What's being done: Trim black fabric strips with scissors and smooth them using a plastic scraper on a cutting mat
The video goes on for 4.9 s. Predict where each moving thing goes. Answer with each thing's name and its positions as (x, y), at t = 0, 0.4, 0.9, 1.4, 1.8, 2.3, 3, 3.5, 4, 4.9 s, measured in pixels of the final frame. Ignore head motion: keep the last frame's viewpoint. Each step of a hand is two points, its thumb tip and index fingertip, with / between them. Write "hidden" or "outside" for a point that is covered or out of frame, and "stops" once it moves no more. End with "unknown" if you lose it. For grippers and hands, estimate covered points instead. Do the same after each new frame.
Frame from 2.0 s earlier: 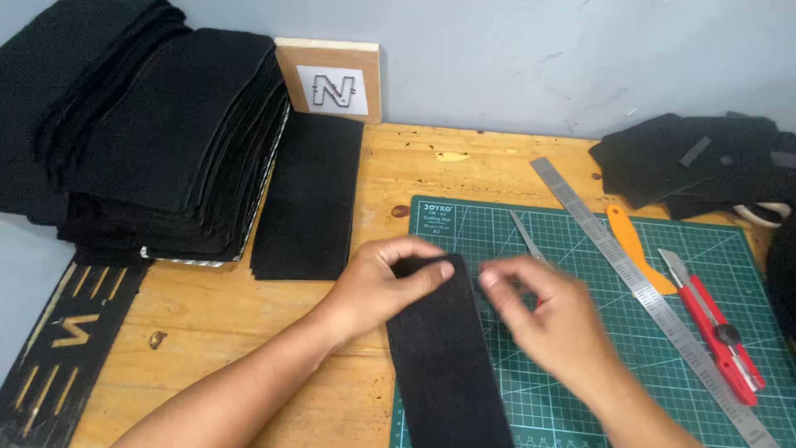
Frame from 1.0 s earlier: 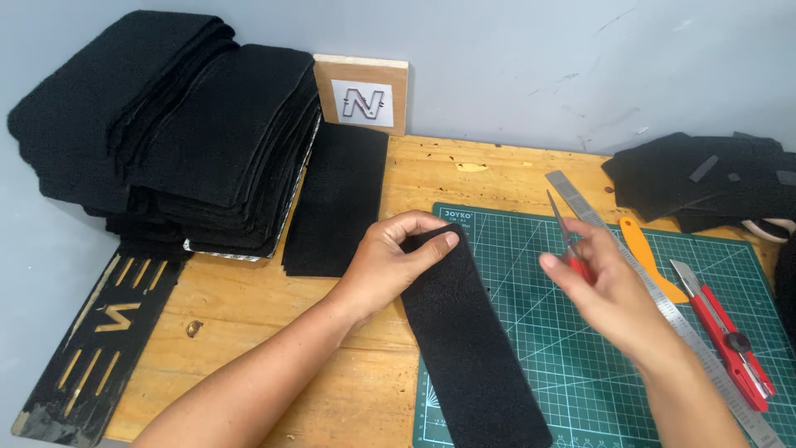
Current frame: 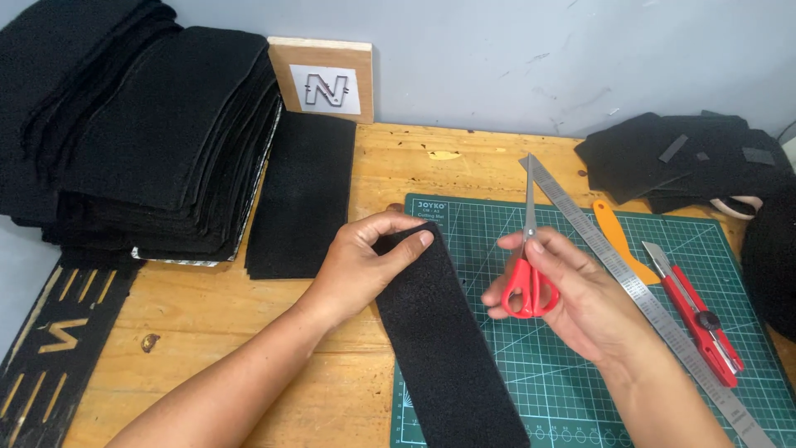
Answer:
red-handled scissors: (530, 249) (525, 247) (516, 258) (530, 255) (506, 248) (515, 244) (516, 244) (519, 244) (518, 249) (487, 275)
right hand: (530, 247)/(502, 247) (523, 250)/(501, 247) (515, 264)/(509, 215) (531, 288)/(525, 207) (514, 271)/(489, 235) (514, 278)/(502, 233) (510, 288)/(492, 243) (507, 283)/(499, 247) (482, 289)/(521, 260) (486, 323)/(491, 284)

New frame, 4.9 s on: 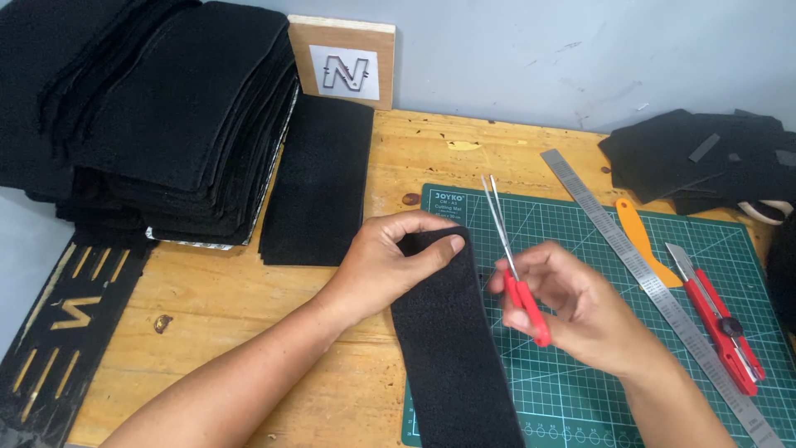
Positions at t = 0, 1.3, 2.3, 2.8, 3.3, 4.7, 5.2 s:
left hand: (459, 243)/(461, 236) (468, 255)/(471, 249) (468, 255)/(470, 251) (468, 255)/(469, 248) (467, 251)/(468, 245) (467, 255)/(470, 250) (469, 255)/(471, 251)
right hand: (508, 321)/(514, 281) (512, 339)/(502, 295) (508, 337)/(503, 296) (512, 325)/(508, 289) (514, 329)/(504, 287) (506, 335)/(502, 290) (511, 335)/(503, 293)

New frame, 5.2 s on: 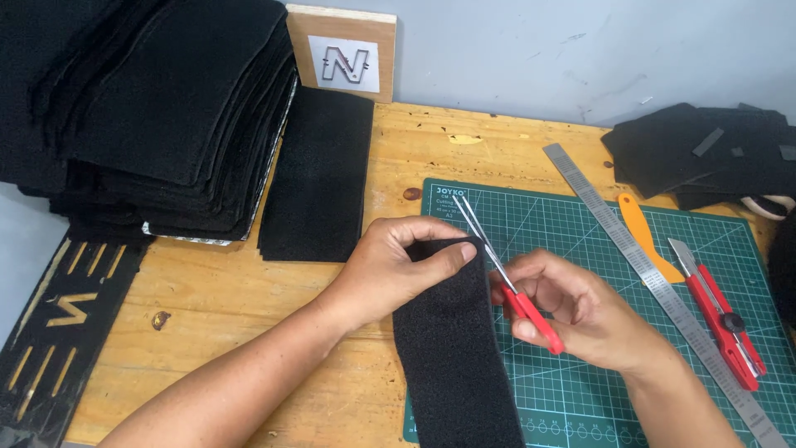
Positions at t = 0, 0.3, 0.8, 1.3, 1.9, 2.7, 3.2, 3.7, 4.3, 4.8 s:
black fabric strip: (450, 350) (450, 349) (450, 350) (449, 350) (449, 350) (449, 349) (457, 350) (456, 352) (459, 348) (479, 334)
red-handled scissors: (505, 276) (504, 276) (505, 277) (505, 277) (503, 276) (517, 267) (508, 274) (505, 275) (511, 266) (531, 261)
left hand: (471, 251)/(473, 247) (471, 250)/(473, 247) (471, 251)/(474, 246) (470, 252)/(473, 247) (470, 250)/(474, 247) (469, 250)/(471, 242) (471, 253)/(472, 244) (473, 256)/(475, 247) (468, 247)/(472, 238) (454, 235)/(449, 196)
right hand: (514, 332)/(505, 289) (513, 331)/(504, 290) (512, 332)/(506, 291) (514, 332)/(506, 290) (513, 335)/(508, 290) (525, 315)/(516, 279) (515, 329)/(505, 285) (511, 330)/(502, 287) (508, 317)/(503, 277) (525, 315)/(521, 265)

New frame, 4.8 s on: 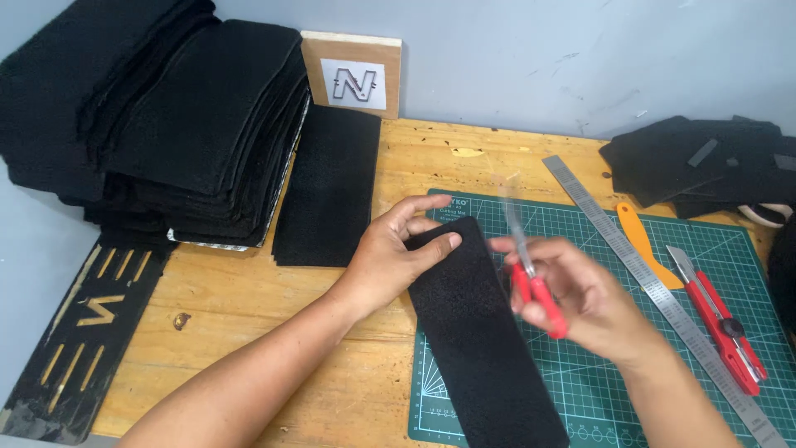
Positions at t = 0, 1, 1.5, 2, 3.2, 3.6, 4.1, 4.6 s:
black fabric strip: (480, 333) (463, 277) (466, 280) (477, 264) (454, 215) (458, 221) (457, 208) (477, 199)
red-handled scissors: (527, 264) (531, 230) (532, 234) (549, 224) (534, 236) (517, 254) (516, 248) (536, 227)
left hand: (456, 240)/(451, 205) (457, 226)/(457, 201) (447, 228)/(453, 217) (457, 235)/(462, 225) (428, 203)/(427, 196) (429, 208)/(422, 194) (417, 192)/(416, 165) (423, 196)/(410, 214)
right hand: (522, 314)/(518, 267) (519, 273)/(527, 230) (519, 278)/(527, 237) (534, 265)/(541, 226) (527, 270)/(531, 236) (512, 292)/(510, 255) (509, 286)/(511, 250) (519, 260)/(539, 229)

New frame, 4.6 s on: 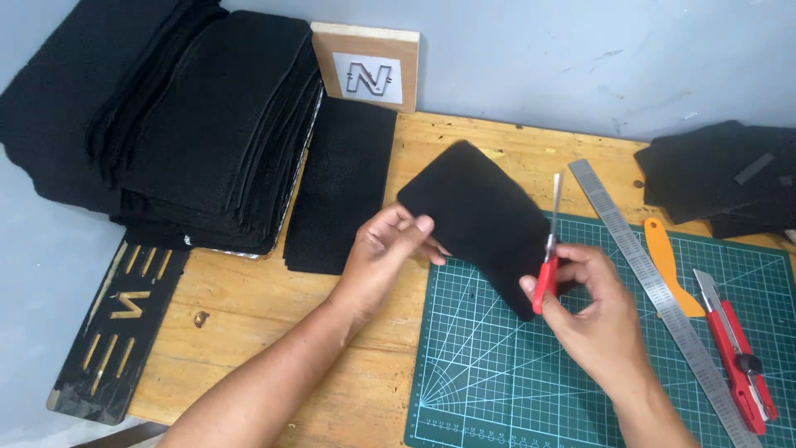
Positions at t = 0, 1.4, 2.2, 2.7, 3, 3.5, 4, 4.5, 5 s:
black fabric strip: (488, 224) (484, 286) (471, 279) (504, 311) (480, 322) (475, 321) (453, 330) (446, 330) (436, 331)
red-handled scissors: (550, 250) (581, 238) (565, 278) (562, 272) stops
left hand: (429, 222)/(415, 240) (457, 290)/(478, 253) (457, 261)/(470, 213) (483, 301)/(492, 283) (454, 246)/(456, 245) (448, 242)/(458, 236) (447, 243)/(446, 233) (447, 245)/(445, 238) (447, 243)/(448, 232)
right hand: (527, 287)/(552, 254) (548, 286)/(588, 243) (561, 322)/(579, 325) (536, 294)/(530, 272) (510, 301)/(505, 290) (509, 301)/(517, 314) (492, 315)/(508, 336) (496, 315)/(502, 316) (534, 308)/(569, 285)

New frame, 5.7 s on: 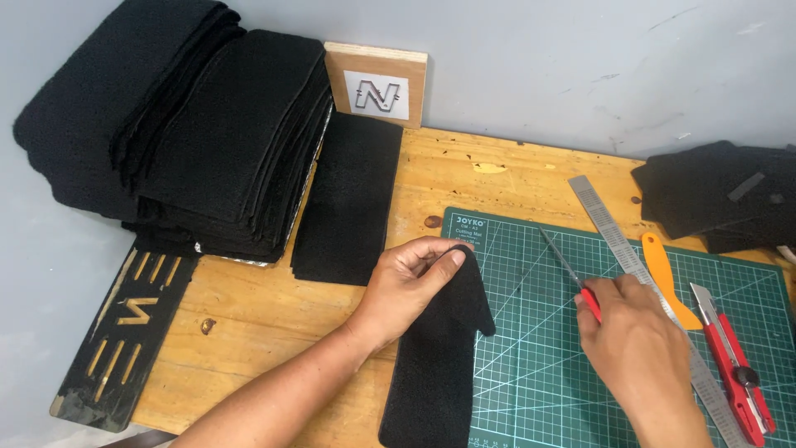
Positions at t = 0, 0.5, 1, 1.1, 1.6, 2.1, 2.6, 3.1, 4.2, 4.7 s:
black fabric strip: (438, 346) (435, 353) (429, 369) (429, 371) (422, 374) (420, 374) (420, 373) (420, 374) (436, 354) (434, 350)
red-handled scissors: (578, 284) (541, 278) (521, 324) (518, 322) (511, 318) (510, 319) (508, 318) (507, 318) (543, 268) (560, 287)
left hand: (460, 257)/(469, 249) (469, 268)/(474, 265) (479, 287)/(483, 290) (482, 289)/(484, 292) (484, 296)/(484, 298) (483, 293)/(482, 300) (483, 293)/(482, 299) (483, 294)/(482, 300) (466, 268)/(472, 260) (459, 258)/(466, 250)
right hand: (582, 305)/(592, 290) (583, 302)/(539, 275) (544, 379)/(515, 325) (546, 378)/(512, 324) (545, 372)/(510, 324) (548, 369)/(506, 322) (534, 372)/(504, 324) (529, 373)/(504, 323) (551, 315)/(548, 267) (568, 328)/(568, 282)

